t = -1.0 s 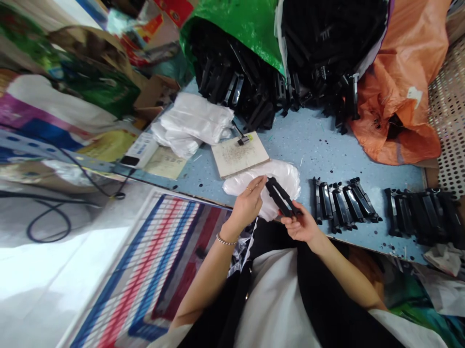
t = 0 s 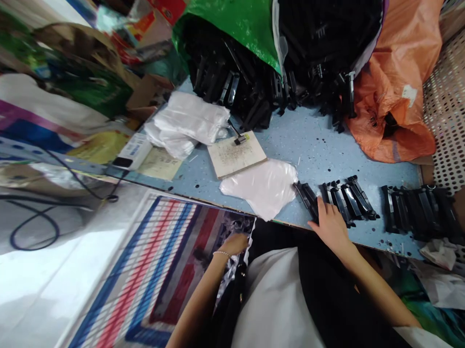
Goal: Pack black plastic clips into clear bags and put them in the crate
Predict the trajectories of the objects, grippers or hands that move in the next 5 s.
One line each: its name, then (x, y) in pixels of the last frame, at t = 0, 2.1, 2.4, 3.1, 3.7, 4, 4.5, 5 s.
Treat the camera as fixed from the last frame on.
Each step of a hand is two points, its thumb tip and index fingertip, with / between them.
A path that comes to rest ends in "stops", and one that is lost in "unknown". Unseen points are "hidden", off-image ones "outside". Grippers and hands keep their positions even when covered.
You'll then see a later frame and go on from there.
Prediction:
pair of black plastic clips: (333, 198) (333, 198) (334, 203) (312, 199) (285, 196) (304, 197) (267, 258) hidden
clear plastic bag: hidden hidden hidden (271, 185) (272, 187) (280, 185) (266, 246) hidden
left hand: (257, 239)/(251, 246) (246, 249)/(254, 237) unknown
right hand: (311, 218)/(317, 196) (326, 212)/(333, 197) (329, 221)/(340, 204) (316, 214)/(312, 207) (299, 199)/(288, 202) (311, 201)/(294, 202) (311, 226)/(307, 210) (343, 217)/(353, 202)

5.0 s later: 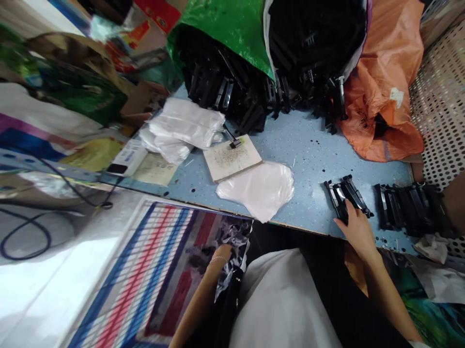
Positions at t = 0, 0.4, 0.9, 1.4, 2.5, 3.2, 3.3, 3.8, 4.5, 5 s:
pair of black plastic clips: (338, 200) (322, 193) (292, 196) (277, 197) hidden hidden hidden hidden hidden hidden
pair of black plastic clips: (356, 196) (356, 196) (356, 196) (356, 196) (336, 193) (307, 200) (291, 204) (285, 201) (286, 199) (232, 258)
clear plastic bag: hidden hidden hidden hidden hidden (266, 187) (265, 188) (264, 188) (263, 186) (234, 247)
left hand: (245, 243)/(237, 249) (273, 196)/(271, 196) (267, 185)/(260, 188) (255, 189)/(264, 178) (250, 232)/(246, 234) (267, 190)/(264, 194) (267, 192)/(262, 193) (252, 194)/(261, 190) (272, 212)/(286, 195) (234, 260)/(246, 243)
right hand: (338, 216)/(347, 201) (325, 209)/(327, 200) (305, 208)/(290, 210) (290, 200)/(274, 208) (339, 206)/(322, 200) (318, 210)/(309, 212) (303, 210)/(294, 214) (296, 203)/(281, 210) (297, 198)/(280, 212) (294, 232)/(288, 223)

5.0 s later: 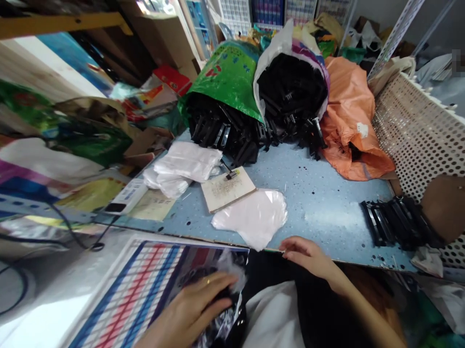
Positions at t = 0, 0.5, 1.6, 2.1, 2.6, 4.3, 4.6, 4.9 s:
white and purple sack of clips: (292, 79) (292, 79) (294, 73) (298, 77) (302, 89) (302, 100) stops
black plastic clip: hidden hidden hidden hidden hidden (361, 197) (366, 214) (319, 241)
left hand: (229, 292)/(241, 273) (244, 281)/(238, 283) (261, 83)/(256, 79) (262, 98)/(264, 102) unknown
right hand: (287, 255)/(282, 247) (309, 222)/(306, 220) (322, 107)/(330, 100) unknown

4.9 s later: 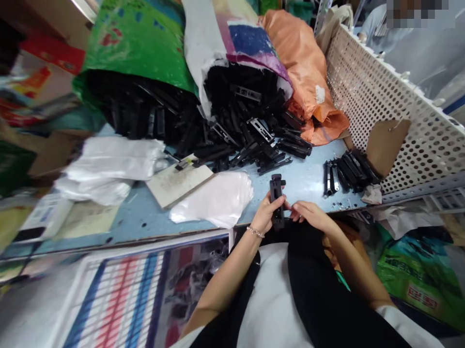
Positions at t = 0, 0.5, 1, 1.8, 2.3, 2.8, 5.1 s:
black plastic clip: (277, 201) (273, 211) (263, 201) hidden hidden hidden hidden
black plastic clip: hidden hidden hidden (265, 167) (264, 184) (257, 201) hidden
left hand: (286, 199)/(285, 189) (278, 204)/(281, 204) (267, 192)/(262, 191) (268, 163)/(270, 163) (262, 172)/(269, 178) (257, 200)/(252, 189) (255, 154)/(245, 143)
right hand: (291, 205)/(289, 213) (281, 197)/(288, 195) (272, 186)/(272, 196) (280, 182)/(276, 168) (270, 174)/(274, 175) (277, 165)/(271, 159) unknown

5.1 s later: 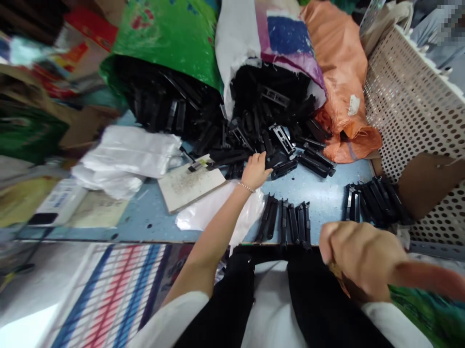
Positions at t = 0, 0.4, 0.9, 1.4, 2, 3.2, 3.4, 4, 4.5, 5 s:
black plastic clip: (272, 161) (282, 208) (261, 199) (277, 219) hidden hidden hidden hidden hidden hidden
black plastic clip: (283, 169) (283, 169) (283, 169) (282, 173) (277, 198) (281, 213) (280, 216) (263, 249) (261, 227) (225, 193)
left hand: (274, 170)/(265, 154) (283, 199)/(288, 204) (264, 192)/(257, 185) (272, 213)/(273, 205) (286, 192)/(286, 194) (278, 211)/(271, 201) (277, 212)/(274, 205) (266, 229)/(277, 231) (241, 215)/(243, 216) (221, 212)/(221, 213)

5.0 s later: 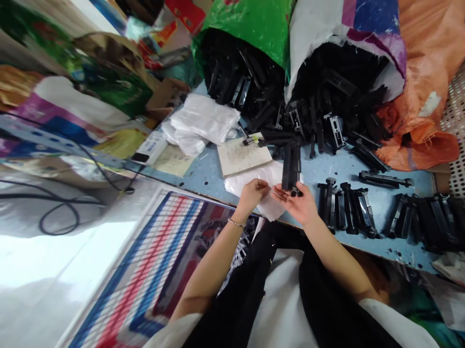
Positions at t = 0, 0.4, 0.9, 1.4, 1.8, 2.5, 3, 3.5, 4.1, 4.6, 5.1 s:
black plastic clip: (291, 167) (285, 196) (289, 194) (291, 188) (239, 229) hidden hidden hidden hidden hidden hidden
clear plastic bag: (267, 189) (266, 188) (265, 175) (287, 185) (239, 224) hidden hidden hidden hidden hidden hidden
pair of black plastic clips: (326, 203) (326, 203) (326, 203) (326, 203) (326, 203) (320, 157) (280, 170) (276, 209) (292, 194) (282, 212) hidden
clear plastic bag: hidden hidden hidden hidden hidden (275, 187) (268, 190) (273, 188) (274, 187) (283, 207) hidden
pair of black plastic clips: (344, 208) (344, 208) (344, 208) (344, 208) (344, 208) (344, 208) (344, 208) (344, 208) (344, 208) (344, 208) (330, 199)
left hand: (267, 188)/(266, 188) (252, 188)/(262, 179) (265, 210)/(277, 196) (280, 222)/(298, 207) (235, 258)/(248, 246) (275, 191)/(275, 193) (264, 189)/(261, 190) (259, 193)/(266, 179) (267, 211)/(280, 195) (269, 228)/(282, 221) unknown
right hand: (295, 183)/(285, 185) (298, 206)/(286, 215) (299, 199)/(287, 211) (290, 209)/(291, 211) (314, 218)/(300, 208) (325, 176)/(324, 179) (283, 185)/(281, 186) (292, 220)/(285, 226) (297, 204)/(292, 212) (296, 241)/(287, 224) (328, 226)/(325, 210)

